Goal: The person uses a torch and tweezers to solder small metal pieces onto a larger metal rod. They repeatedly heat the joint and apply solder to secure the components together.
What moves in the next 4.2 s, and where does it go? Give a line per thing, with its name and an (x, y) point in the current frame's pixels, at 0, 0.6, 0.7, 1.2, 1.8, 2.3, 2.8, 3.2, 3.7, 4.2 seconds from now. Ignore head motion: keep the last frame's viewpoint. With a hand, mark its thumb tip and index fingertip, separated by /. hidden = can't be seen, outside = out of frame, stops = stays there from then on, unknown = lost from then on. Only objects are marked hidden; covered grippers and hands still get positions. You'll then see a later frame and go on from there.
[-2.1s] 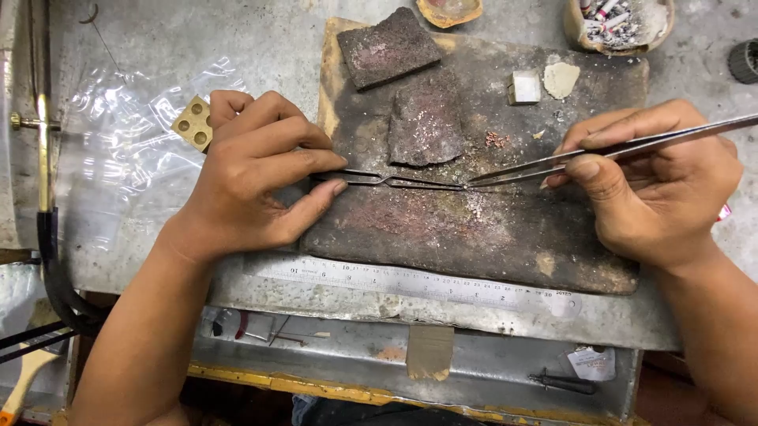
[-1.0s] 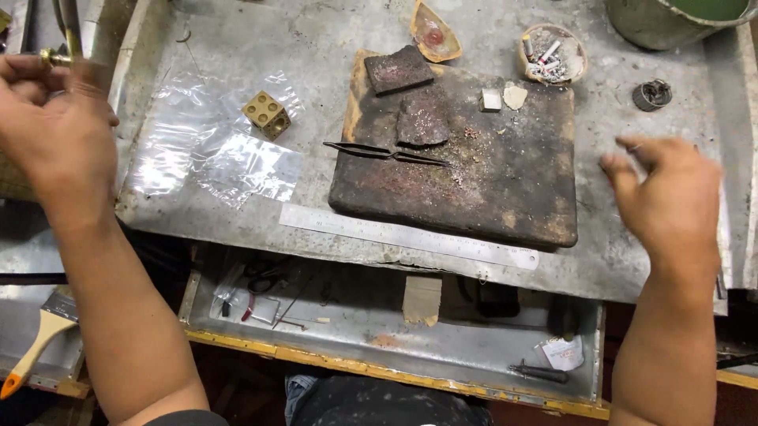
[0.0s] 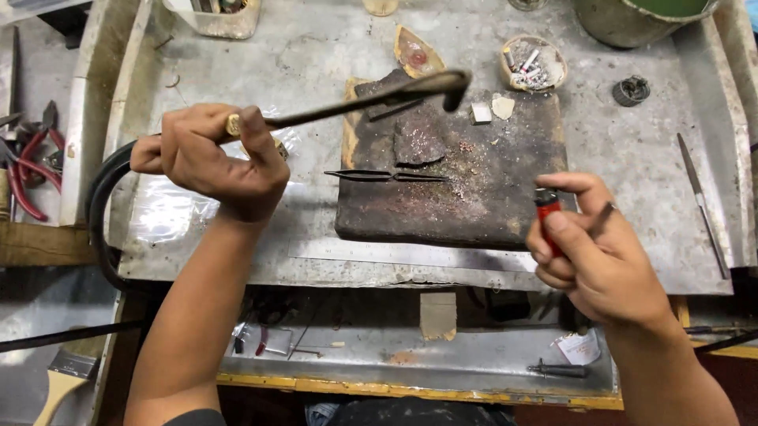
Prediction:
brass gas torch with black hose: (310, 116) (322, 124) (324, 121) (351, 136) (349, 154) (353, 149) (351, 148) (354, 141) (354, 139) (321, 137)
long steel tweezers: (602, 219) (609, 156) (628, 148) (586, 130) (554, 134) (552, 136) (550, 135) (551, 136) (551, 136) (539, 114)
red lighter: (550, 220) (567, 138) (601, 145) (593, 165) hidden hidden hidden hidden hidden hidden
left hand: (240, 110)/(238, 133) (250, 114)/(245, 135) (250, 112)/(245, 133) (283, 122)/(279, 140) (280, 129)/(285, 160) (291, 122)/(290, 165) (291, 123)/(287, 167) (296, 116)/(291, 153) (295, 115)/(284, 144) (257, 120)/(249, 156)
right hand: (553, 218)/(543, 184) (568, 155)/(574, 131) (598, 153)/(623, 155) (649, 73)/(611, 115) (538, 145)/(549, 132) (534, 147)/(547, 134) (533, 145)/(546, 134) (532, 147)/(546, 135) (532, 146)/(546, 134) (529, 116)/(546, 107)

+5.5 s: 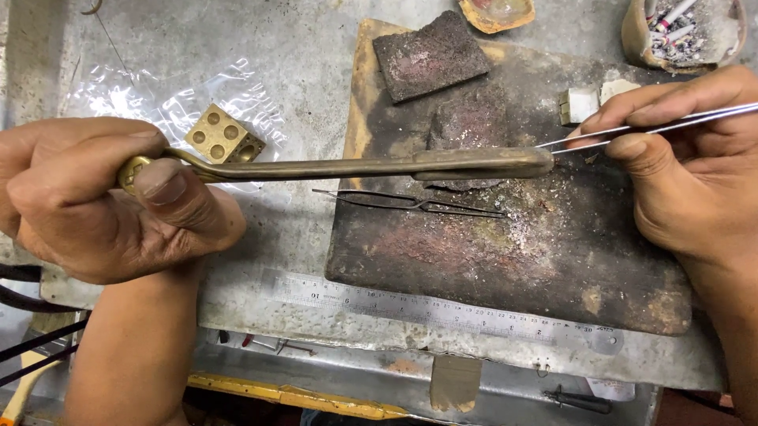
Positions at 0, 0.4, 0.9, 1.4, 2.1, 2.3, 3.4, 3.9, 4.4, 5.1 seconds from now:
brass gas torch with black hose: (284, 170) (286, 168) (286, 166) (284, 178) (338, 200) (346, 204) (335, 194) (333, 212) (340, 218) (342, 213)
long steel tweezers: (646, 130) (645, 131) (647, 131) (658, 144) (672, 171) (670, 172) (682, 177) (661, 181) stops
left hand: (169, 162)/(163, 136) (181, 165)/(174, 140) (170, 164)/(179, 146) (143, 176)/(158, 142) (210, 185)/(218, 163) (229, 192)/(221, 162) (216, 181)/(200, 162) (241, 214)/(202, 173) (235, 209)/(215, 174) (235, 210)/(213, 173)
right hand: (624, 139)/(652, 116) (621, 141)/(653, 116) (622, 141)/(657, 116) (658, 152)/(684, 128) (676, 173)/(708, 155) (667, 179)/(700, 155) (664, 191)/(689, 164) (659, 191)/(686, 161) stops

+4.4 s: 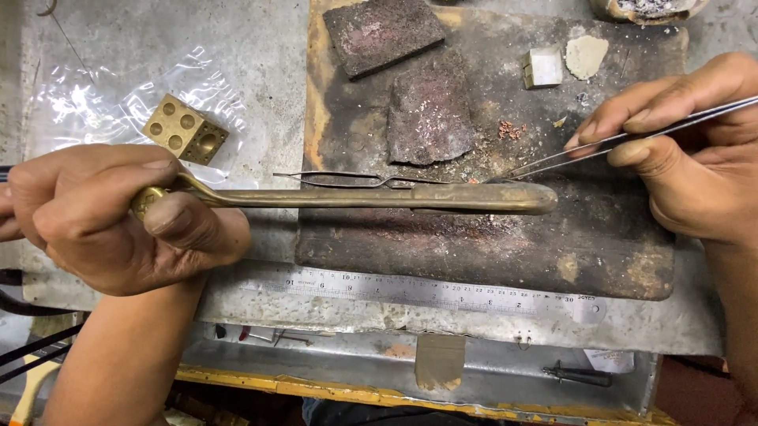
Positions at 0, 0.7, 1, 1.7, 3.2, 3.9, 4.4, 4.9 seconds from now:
brass gas torch with black hose: (294, 199) (294, 193) (293, 193) (275, 166) (292, 187) (290, 186) (291, 187) (289, 178)
left hand: (174, 194)/(155, 160) (171, 194)/(153, 160) (172, 197)/(153, 159) (143, 166)/(135, 134) (179, 182)/(152, 156) (172, 176)/(150, 155) (177, 178)/(149, 156) (163, 172)/(149, 151)

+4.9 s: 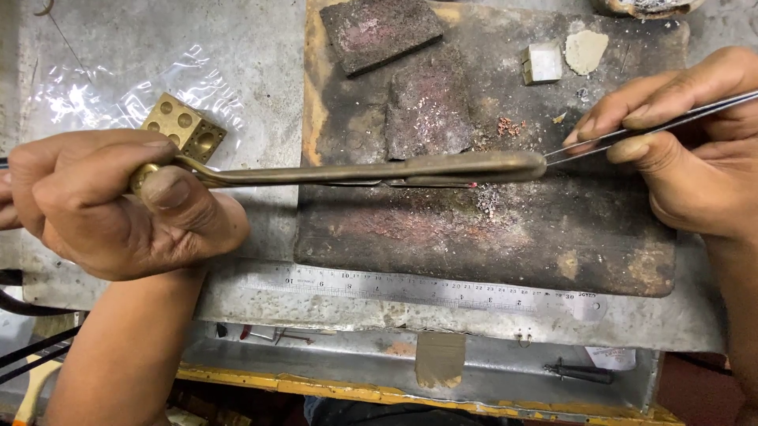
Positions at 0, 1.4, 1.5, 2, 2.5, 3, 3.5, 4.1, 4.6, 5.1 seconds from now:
brass gas torch with black hose: (288, 176) (290, 184) (291, 185) (260, 127) (280, 166) (280, 185) outside outside stops
long steel tweezers: (630, 135) (628, 136) (629, 136) (631, 135) (628, 142) (653, 129) (628, 113) (653, 118) (648, 120) (701, 92)
left hand: (160, 171)/(147, 150) (172, 177)/(151, 149) (173, 177)/(149, 151) (97, 118)/(133, 114) (135, 138)/(141, 126) (156, 189)/(152, 143) outside (304, 158)/(264, 136) (341, 191)/(331, 186) (342, 194)/(335, 188)
right hand: (622, 147)/(652, 113) (622, 145)/(651, 113) (622, 145)/(652, 113) (647, 137)/(664, 113) (637, 149)/(659, 120) (629, 152)/(649, 119) (632, 120)/(658, 92) (619, 139)/(647, 110) (608, 139)/(639, 114) (669, 107)/(688, 79)

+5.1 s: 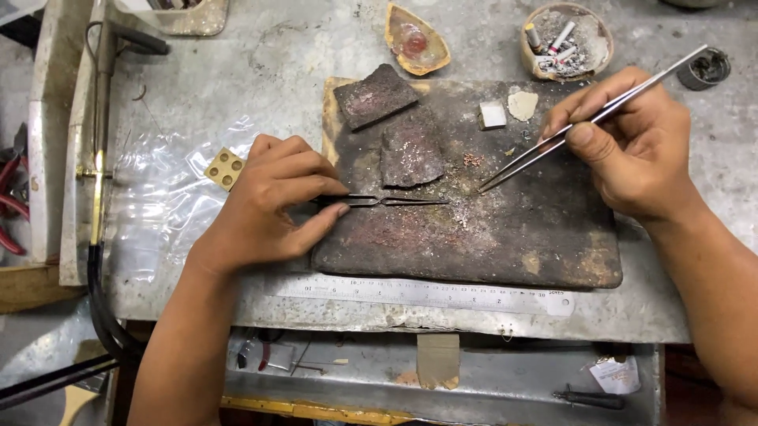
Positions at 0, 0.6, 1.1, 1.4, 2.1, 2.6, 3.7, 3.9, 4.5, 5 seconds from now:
long steel tweezers: (592, 121) (572, 152) (573, 151) (575, 150) (575, 149) (573, 149) (574, 151) (575, 150) (574, 151) (574, 143)
right hand: (573, 132)/(584, 113) (547, 171)/(558, 153) (549, 171)/(564, 151) (551, 171)/(564, 150) (554, 167)/(568, 148) (548, 170)/(562, 149) (550, 171)/(564, 152) (549, 170)/(564, 150) (549, 172)/(564, 152) (543, 160)/(565, 141)

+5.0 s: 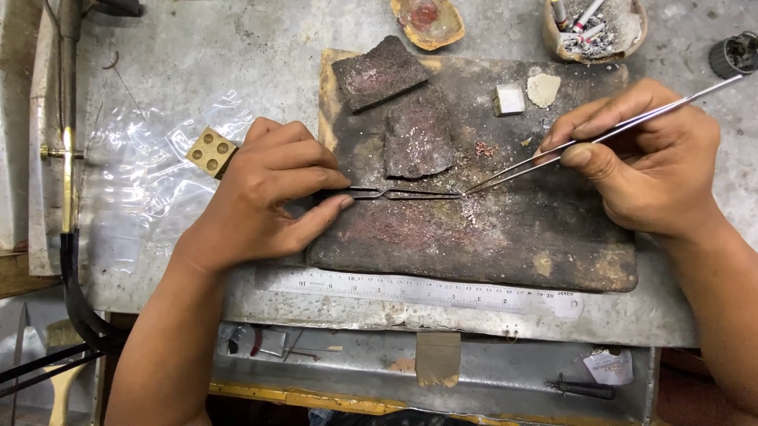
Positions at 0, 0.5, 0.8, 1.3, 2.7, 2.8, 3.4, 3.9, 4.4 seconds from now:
right hand: (564, 152)/(591, 132) (560, 157)/(585, 137) (563, 158)/(586, 136) (561, 159)/(585, 142) (560, 160)/(591, 142) (560, 161)/(590, 141) (558, 160)/(584, 144) (559, 160)/(590, 143) (573, 142)/(605, 123)

